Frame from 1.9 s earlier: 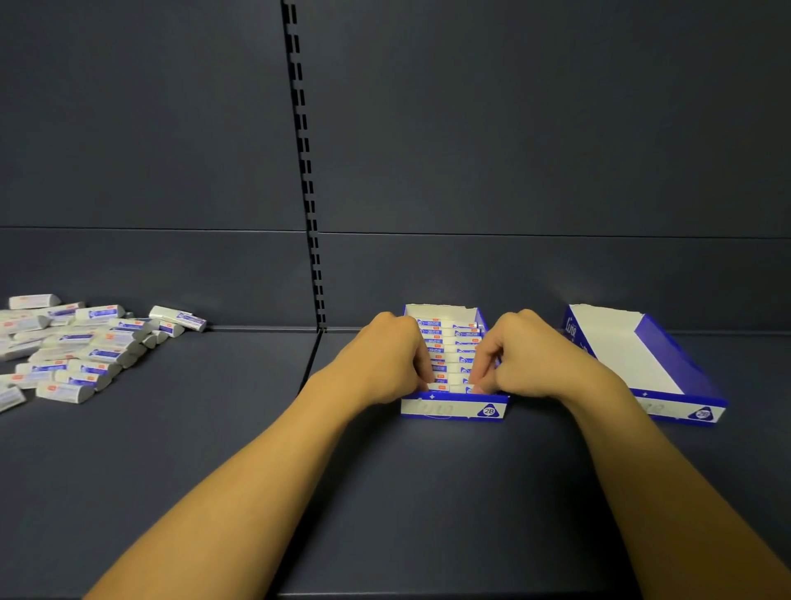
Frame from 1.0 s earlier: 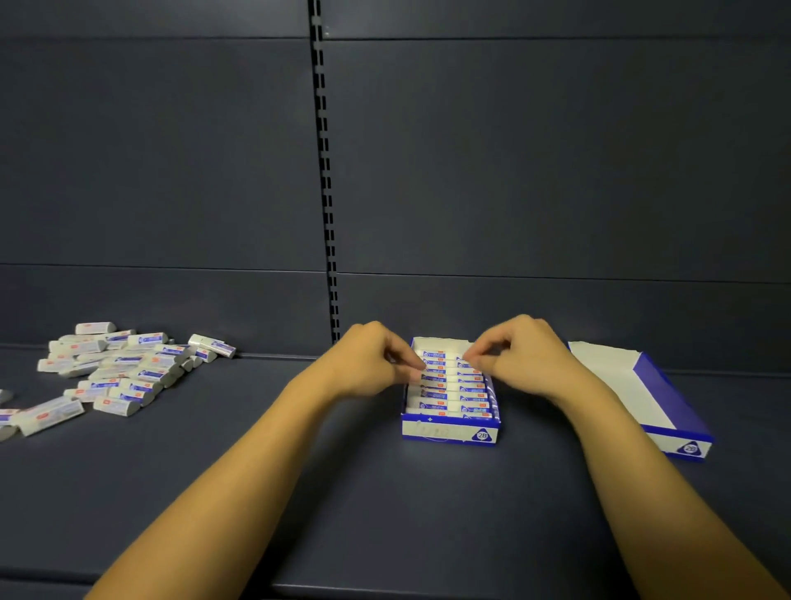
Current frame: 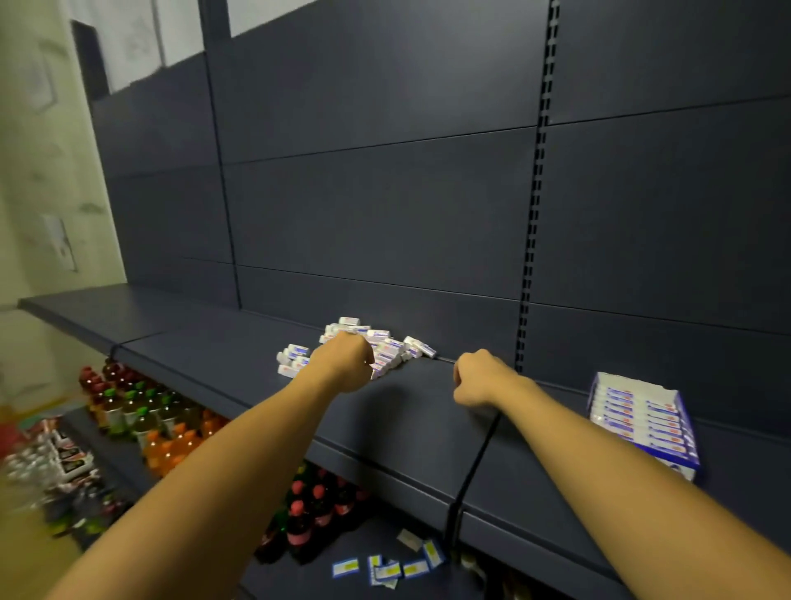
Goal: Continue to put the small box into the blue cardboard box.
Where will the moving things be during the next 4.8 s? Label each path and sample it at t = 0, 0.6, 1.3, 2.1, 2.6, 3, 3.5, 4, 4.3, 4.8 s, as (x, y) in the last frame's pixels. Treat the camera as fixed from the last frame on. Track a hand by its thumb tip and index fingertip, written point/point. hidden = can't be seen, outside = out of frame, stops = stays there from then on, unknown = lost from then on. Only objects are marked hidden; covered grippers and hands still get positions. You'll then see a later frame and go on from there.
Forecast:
small white box with blue label: (297, 350) (297, 350) (297, 350) (304, 352) (268, 307) (242, 298) (276, 303) (352, 323) (387, 334) (452, 384)
small white box with blue label: (292, 356) (292, 356) (292, 356) (292, 356) (292, 356) (288, 353) (327, 313) (386, 335) (424, 348) (498, 421)
left hand: (363, 365)/(370, 361) (267, 354)/(279, 349) (268, 333)/(282, 331) (301, 346)/(309, 347) (272, 308)/(269, 305) (244, 299)/(242, 298) (273, 303)/(276, 302) (342, 321)/(344, 319) (372, 333)/(375, 330) (436, 380)/(440, 376)
right hand: (466, 393)/(463, 387) (359, 376)/(365, 373) (348, 335)/(347, 335) (336, 333)/(334, 331) (302, 342)/(307, 338) (289, 356)/(295, 350) (331, 313)/(330, 311) (388, 334)/(395, 330) (427, 350)/(437, 343) (505, 422)/(526, 419)

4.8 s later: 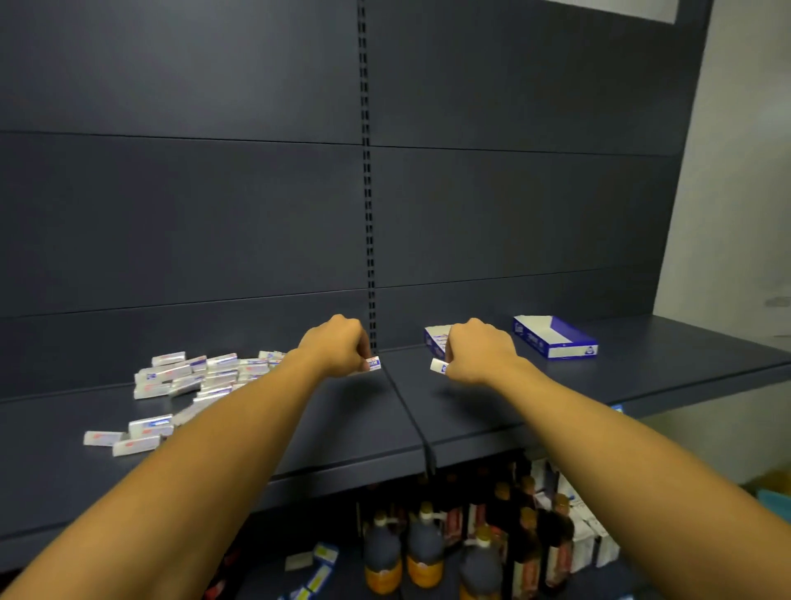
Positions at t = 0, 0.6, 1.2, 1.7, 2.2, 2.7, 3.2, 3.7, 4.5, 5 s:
small white box with blue label: (370, 365) (434, 350) (448, 327) (459, 330) (465, 348) (467, 358) stops
small white box with blue label: (440, 367) (514, 360) (496, 332) (478, 334) (475, 336) (477, 343) (479, 346) (480, 360) stops
left hand: (364, 365)/(364, 361) (429, 349)/(427, 345) (447, 331)/(446, 329) (455, 330)/(457, 327) (463, 347)/(464, 342) (464, 355)/(468, 351) (463, 359)/(462, 358) stops
right hand: (450, 364)/(458, 357) (522, 361)/(523, 344) (502, 332)/(501, 329) (482, 337)/(479, 331) (481, 338)/(481, 333) (480, 344)/(478, 339) (482, 347)/(481, 341) (488, 355)/(481, 353) stops

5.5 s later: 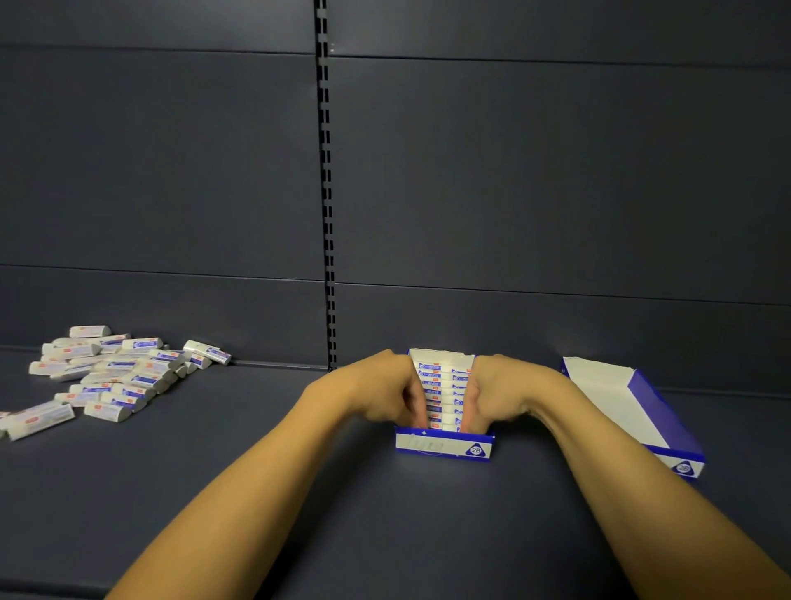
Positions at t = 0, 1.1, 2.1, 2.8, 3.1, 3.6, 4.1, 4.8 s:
left hand: (419, 422)/(424, 420) (314, 344)/(321, 350) outside outside outside/(2, 353) (46, 339)/(57, 340) (64, 360)/(69, 351) (52, 371)/(63, 353)
right hand: (467, 438)/(462, 413) (407, 374)/(403, 357) (156, 411)/(161, 397) (96, 372)/(106, 363) (117, 339)/(117, 335) (132, 337)/(122, 332) (134, 338)/(132, 336) (116, 364)/(116, 360)

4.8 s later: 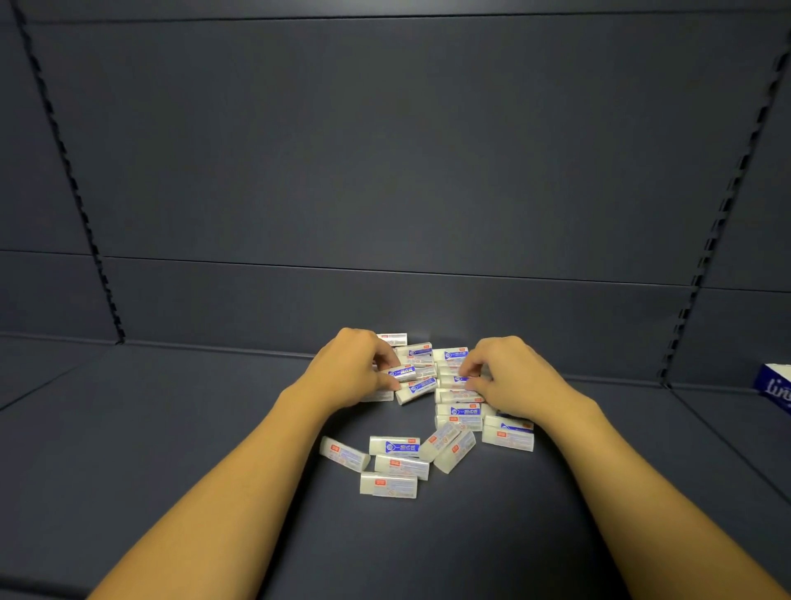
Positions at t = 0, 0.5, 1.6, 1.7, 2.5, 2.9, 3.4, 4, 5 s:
small white box with blue label: (399, 375) (396, 373) (485, 354) (510, 360) (778, 472) outside outside outside outside
small white box with blue label: (456, 381) (459, 383) (577, 379) (617, 387) outside outside outside outside outside
left hand: (400, 386)/(397, 365) (399, 379)/(400, 361) (481, 354)/(482, 344) (503, 361)/(506, 349) (759, 472)/(758, 458) outside outside outside outside/(790, 367)
right hand: (467, 379)/(458, 374) (467, 387)/(460, 374) (589, 382)/(583, 375) (630, 391)/(624, 386) outside outside outside outside outside

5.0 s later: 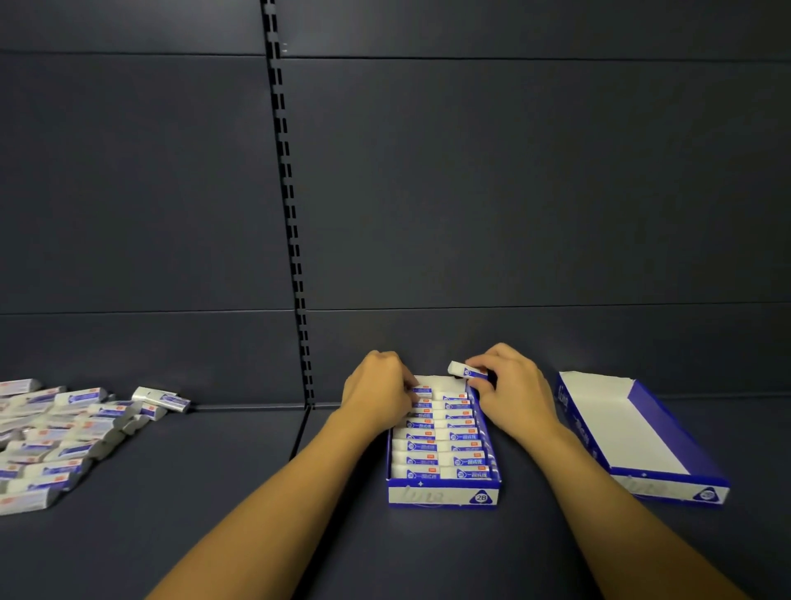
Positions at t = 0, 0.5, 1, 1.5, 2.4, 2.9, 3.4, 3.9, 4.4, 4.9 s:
small white box with blue label: (467, 372) (451, 374) (450, 385) (445, 386) (445, 390) (445, 390) (445, 390) hidden hidden hidden
left hand: (415, 389)/(416, 378) (413, 391)/(412, 382) (407, 387)/(409, 385) (410, 385)/(411, 381) (288, 379)/(301, 372) (134, 434)/(138, 420) outside outside outside outside
right hand: (469, 377)/(468, 360) (452, 381)/(452, 365) (452, 387)/(449, 368) (450, 395)/(451, 388) (440, 375)/(424, 345) (317, 410)/(310, 385) (108, 463)/(123, 436) outside outside outside

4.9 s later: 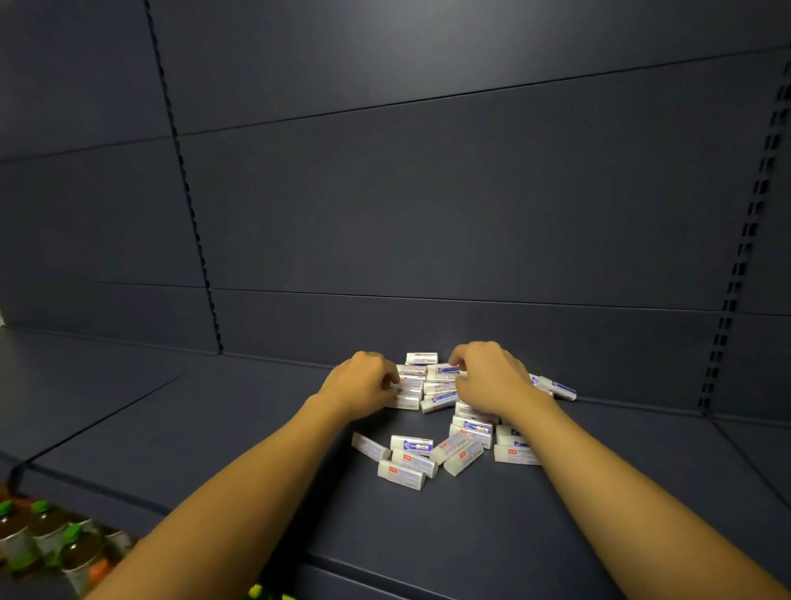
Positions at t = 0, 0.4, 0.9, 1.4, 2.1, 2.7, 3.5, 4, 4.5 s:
small white box with blue label: (405, 403) (405, 403) (400, 406) (392, 398) (391, 379) (462, 360) (672, 443) outside outside
small white box with blue label: (439, 401) (439, 401) (439, 401) (438, 402) (449, 380) (530, 385) outside outside outside
left hand: (396, 388)/(396, 381) (396, 391)/(400, 390) (393, 405)/(391, 400) (389, 397)/(399, 384) (385, 380)/(393, 366) (450, 353)/(465, 343) (649, 436)/(658, 421) outside outside
right hand: (466, 379)/(449, 363) (457, 377)/(447, 368) (451, 393)/(444, 380) (436, 403)/(427, 383) (449, 382)/(449, 371) (530, 390)/(534, 377) outside outside outside

